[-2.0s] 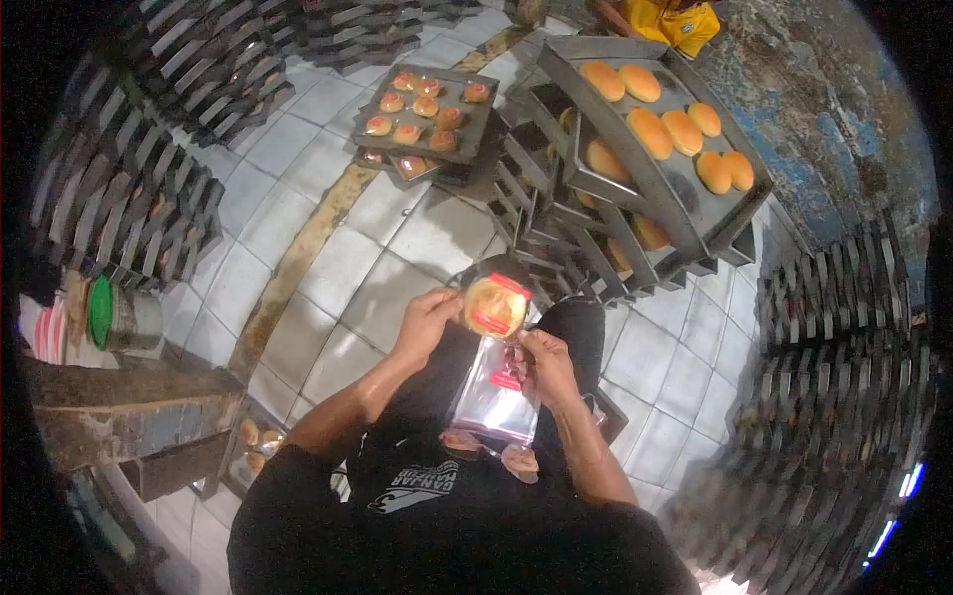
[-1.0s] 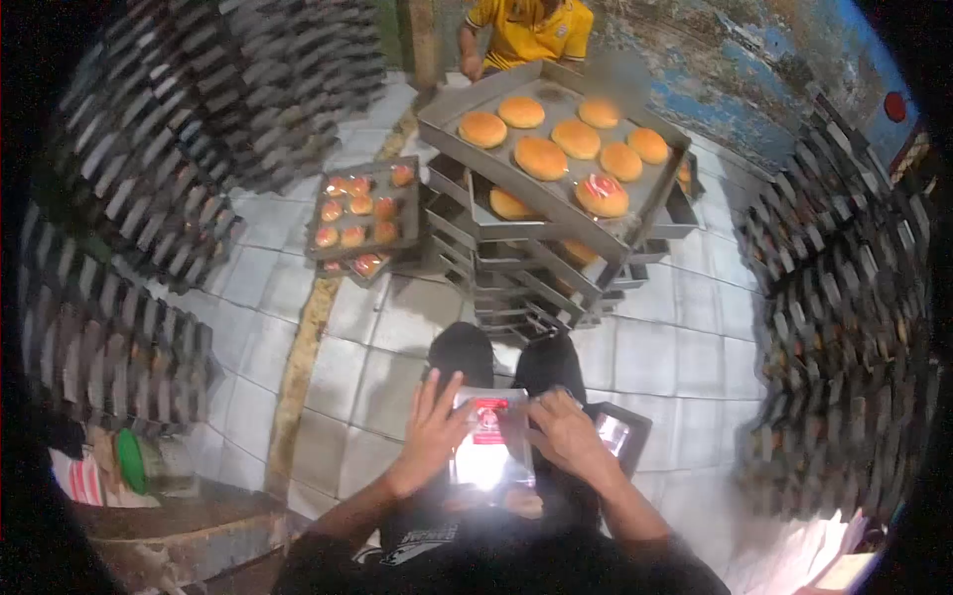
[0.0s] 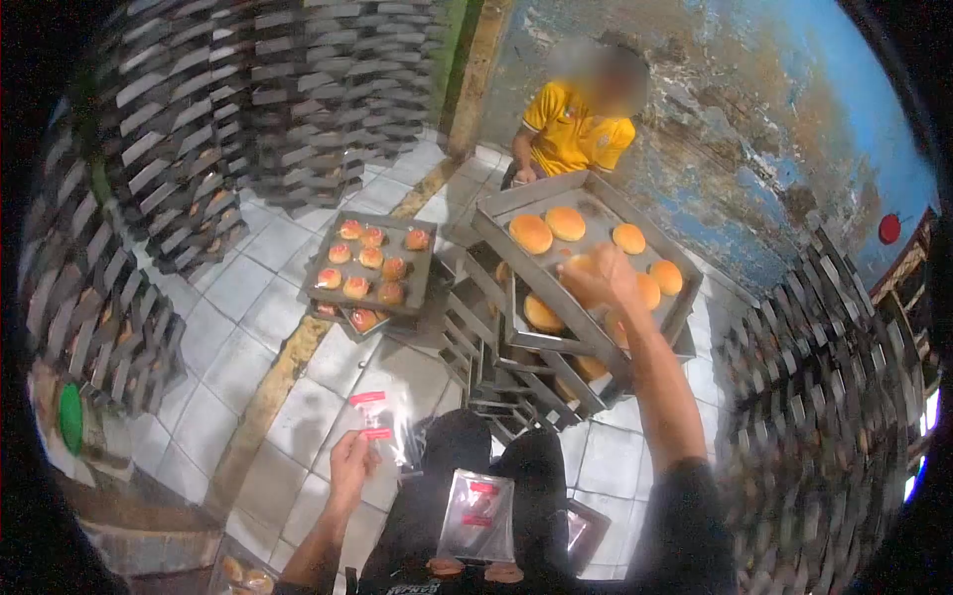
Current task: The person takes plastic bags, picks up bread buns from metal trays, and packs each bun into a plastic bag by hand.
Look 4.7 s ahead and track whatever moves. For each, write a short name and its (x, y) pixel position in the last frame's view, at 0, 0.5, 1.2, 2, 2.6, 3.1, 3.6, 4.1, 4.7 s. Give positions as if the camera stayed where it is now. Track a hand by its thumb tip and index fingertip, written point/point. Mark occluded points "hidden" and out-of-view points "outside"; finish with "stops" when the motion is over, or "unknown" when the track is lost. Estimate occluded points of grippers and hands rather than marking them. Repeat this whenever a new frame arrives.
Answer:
round golden bun: (578, 277) (495, 445) (477, 411) (428, 391) (475, 457) (459, 449) (593, 290) (592, 281) (592, 281)
clear bag with red label: (381, 424) (435, 366) (470, 398) (427, 386) (475, 450) (459, 448) (592, 289) (592, 280) (592, 280)
clear bag with red label: hidden hidden hidden hidden hidden hidden (507, 532) (536, 505) (443, 412)
left hand: (364, 435)/(372, 443) (452, 376)/(463, 379) (464, 411)/(490, 399) (390, 388)/(429, 378) (453, 426)/(467, 435) (423, 455)/(429, 465) (473, 506)/(478, 481) (488, 507)/(490, 514) (444, 444)/(455, 443)
right hand: (561, 269)/(586, 255) (498, 468)/(506, 439) (492, 456)/(485, 426) (476, 550)/(491, 541) (503, 444)/(509, 455) (481, 482)/(480, 481) (616, 374)/(642, 341) (572, 514)/(563, 513) (511, 220)/(536, 222)

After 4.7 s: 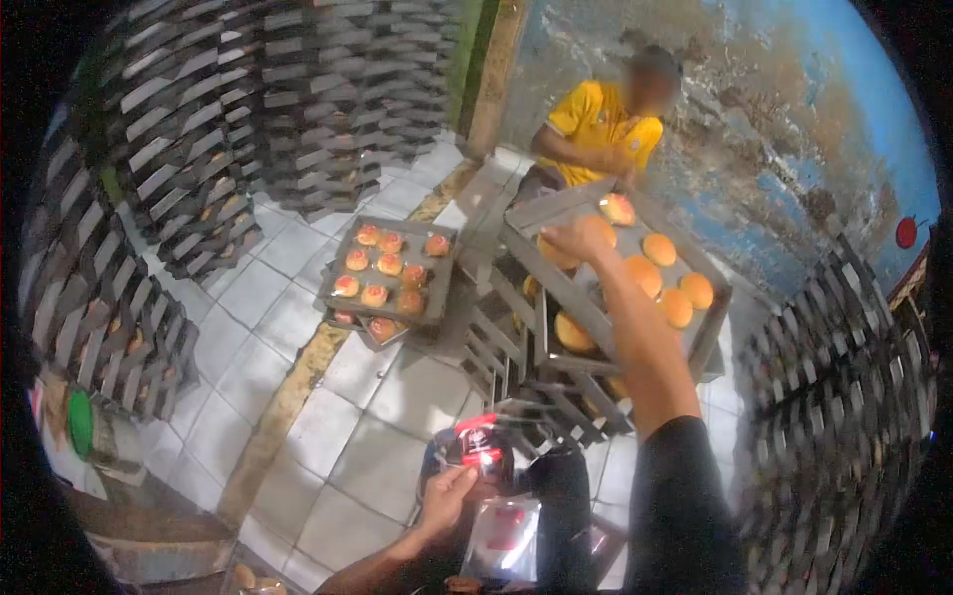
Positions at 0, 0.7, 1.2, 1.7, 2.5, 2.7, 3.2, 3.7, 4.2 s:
round golden bun: (558, 248) (530, 444) (489, 426) (484, 423) (491, 454) (484, 470) (589, 258) (568, 249) (568, 249)
clear bag with red label: (474, 446) (490, 373) (478, 411) (481, 414) (491, 442) (484, 466) (587, 254) (568, 247) (568, 247)
clear bag with red label: hidden hidden hidden hidden hidden hidden (541, 588) (544, 561) (540, 561)
left hand: (471, 470)/(482, 468) (494, 413)/(509, 415) (478, 456)/(500, 440) (455, 418)/(493, 414) (456, 431)/(467, 442) (450, 481)/(451, 487) (489, 443)/(502, 372) outside outside
right hand: (541, 232)/(565, 233) (539, 476)/(543, 461) (509, 491)/(508, 457) (486, 554)/(495, 552) (539, 435)/(534, 447) (528, 485)/(522, 498) (628, 360)/(646, 333) (521, 516)/(525, 495) (530, 532)/(529, 512)

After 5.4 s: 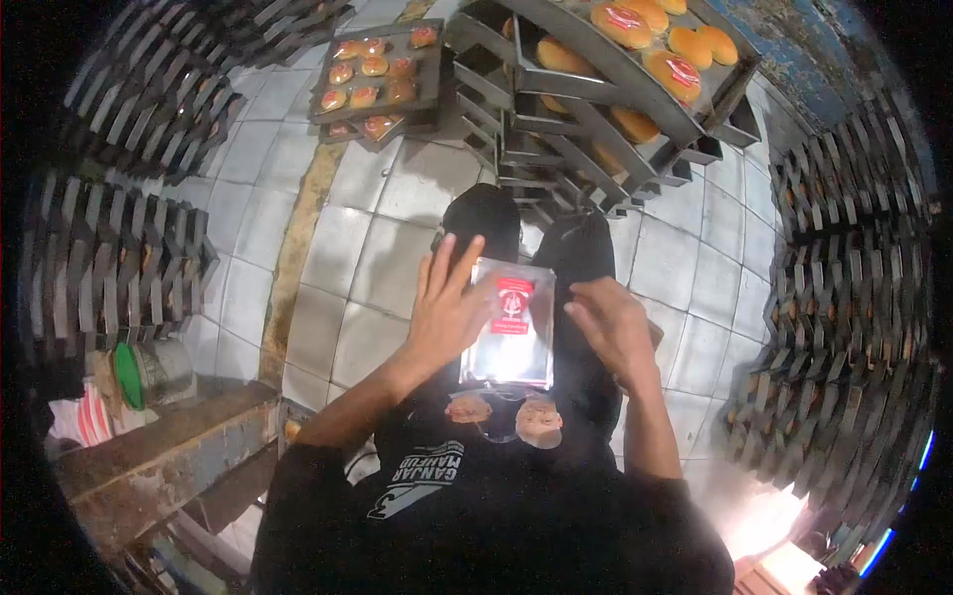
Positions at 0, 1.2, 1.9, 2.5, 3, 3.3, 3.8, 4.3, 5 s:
round golden bun: (689, 46) (706, 36) (473, 205) (481, 177) (416, 184) (487, 233) (501, 218) (597, 131) (686, 54)
clear bag with red label: (509, 320) (472, 141) (460, 178) (479, 177) (415, 184) (485, 233) (498, 206) (597, 131) (686, 52)
clear bag with red label: hidden hidden hidden hidden hidden hidden hidden (501, 320) (497, 293)
left hand: (490, 299)/(490, 260) (452, 150)/(469, 154) (462, 185)/(492, 181) (426, 164)/(475, 153) (368, 177)/(407, 161) (435, 189)/(463, 185) (422, 174)/(432, 195) (478, 177)/(482, 146) (487, 317)/(506, 301)
right hand: (574, 307)/(579, 288) (692, 33)/(698, 16) (491, 253)/(481, 212) (463, 328)/(484, 327) (512, 392)/(508, 374) (498, 230)/(502, 214) (531, 150)/(534, 183) (644, 168)/(638, 164) (540, 297)/(534, 272)

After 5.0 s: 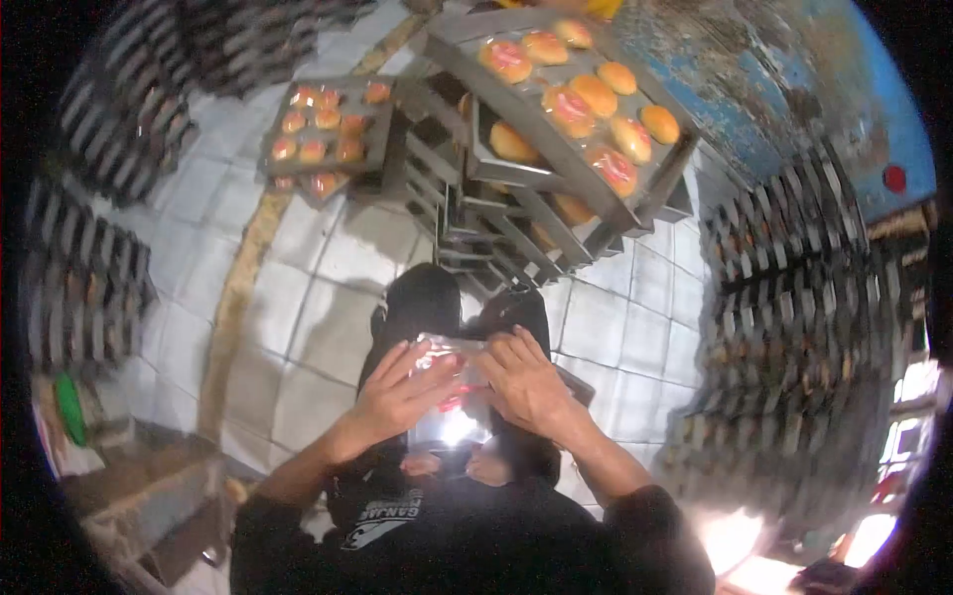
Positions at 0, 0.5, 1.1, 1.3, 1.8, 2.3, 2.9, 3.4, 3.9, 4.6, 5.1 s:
round golden bun: (593, 94) (593, 94) (566, 121) (444, 305) (423, 277) (380, 241) (415, 262) (425, 309) (429, 278) (579, 87) (579, 87)
clear bag with red label: (450, 379) (414, 305) (362, 234) (412, 222) (423, 278) (380, 242) (415, 266) (424, 309) (428, 272) (580, 86) (580, 86)
left hand: (435, 395)/(453, 382) (407, 317)/(412, 333) (361, 234)/(375, 229) (397, 214)/(418, 216) (424, 303)/(437, 286) (334, 240)/(376, 219) (373, 247)/(417, 241) (377, 272)/(412, 273) (364, 277)/(376, 274) (458, 367)/(457, 326) (448, 384)/(454, 382)
right hand: (486, 379)/(481, 358) (613, 67)/(614, 78) (552, 140)/(556, 119) (455, 322)/(456, 292) (429, 339)/(421, 296) (457, 419)/(451, 406) (400, 356)/(418, 357) (445, 321)/(445, 302) (480, 256)/(482, 287) (598, 258)/(629, 214) (529, 376)/(528, 359)

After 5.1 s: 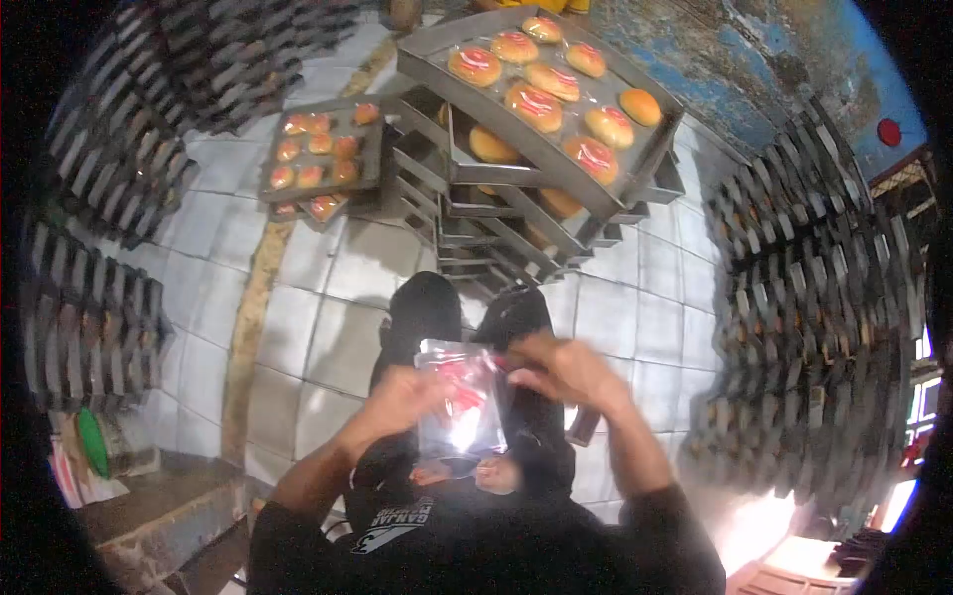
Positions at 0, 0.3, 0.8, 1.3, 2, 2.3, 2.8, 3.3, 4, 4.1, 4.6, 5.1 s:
round golden bun: (640, 106) (639, 105) (637, 97) (485, 279) (413, 249) (406, 252) (448, 306) (436, 317) (361, 138) stops
clear bag with red label: (459, 384) (376, 301) (364, 288) (440, 222) (417, 244) (410, 249) (450, 299) (438, 317) (361, 137) stops
clear bag with red label: hidden hidden hidden hidden hidden hidden hidden hidden (444, 405) (433, 409) (467, 322) (362, 286)
left hand: (448, 385)/(454, 383) (363, 286)/(375, 295) (343, 274)/(356, 275) (414, 238)/(440, 242) (373, 265)/(411, 248) (346, 254)/(384, 238) (377, 290)/(404, 285) (369, 333)/(375, 339) (426, 377)/(421, 347) (421, 386)/(421, 362) (443, 362)/(456, 352) (342, 315)/(355, 315)
right hand: (526, 371)/(524, 354) (648, 71)/(645, 82) (618, 98)/(625, 91) (487, 303)/(482, 283) (422, 314)/(404, 286) (417, 436)/(422, 429) (449, 290)/(450, 286) (454, 330)/(451, 344) (336, 324)/(334, 278) (385, 392)/(375, 354) (552, 332)/(556, 316) (481, 135)/(503, 121)

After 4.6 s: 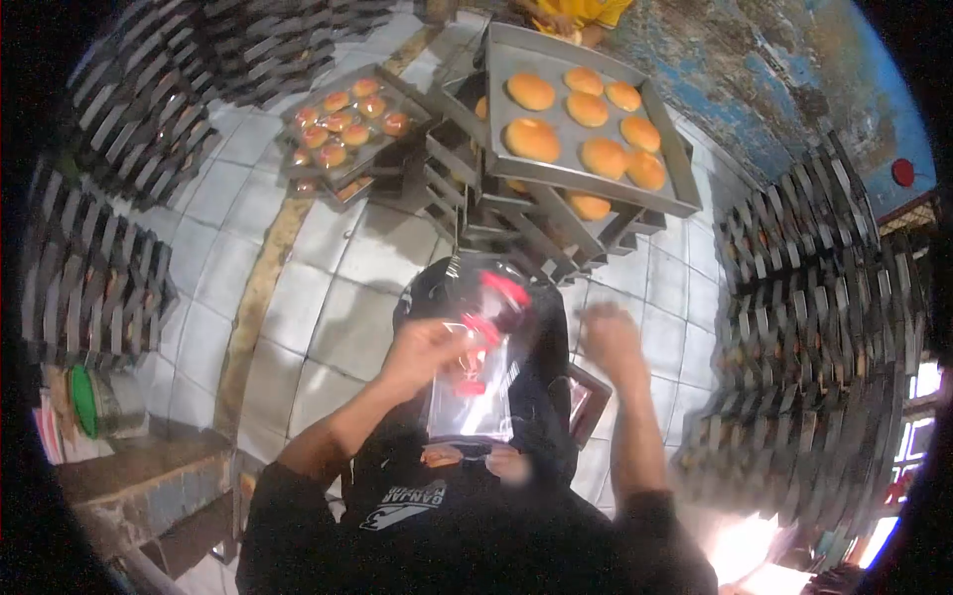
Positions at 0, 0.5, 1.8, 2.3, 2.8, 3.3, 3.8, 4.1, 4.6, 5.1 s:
round golden bun: (532, 140) (529, 140) (436, 236) (421, 256) (436, 306) (448, 279) (534, 174) (526, 137) stops
clear bag with red label: (488, 309) (390, 267) (438, 236) (423, 257) (438, 305) (448, 268) (534, 174) (526, 137) stops
clear bag with red label: hidden hidden hidden hidden hidden hidden (464, 383) (463, 377) (473, 297) (436, 260)
left hand: (465, 344)/(477, 337) (367, 289)/(379, 291) (414, 236)/(449, 224) (374, 246)/(417, 232) (398, 267)/(424, 258) (390, 256)/(398, 263) (449, 246)/(457, 229) (450, 367)/(457, 344) (448, 322)/(453, 337) (424, 297)/(439, 305)
right hand: (570, 326)/(575, 312) (521, 132)/(541, 122) (457, 287)/(445, 262) (426, 340)/(440, 339) (456, 310)/(460, 294) (489, 248)/(490, 273) (563, 231)/(565, 227) (496, 351)/(501, 318) (599, 284)/(605, 279) (588, 139)/(603, 139)

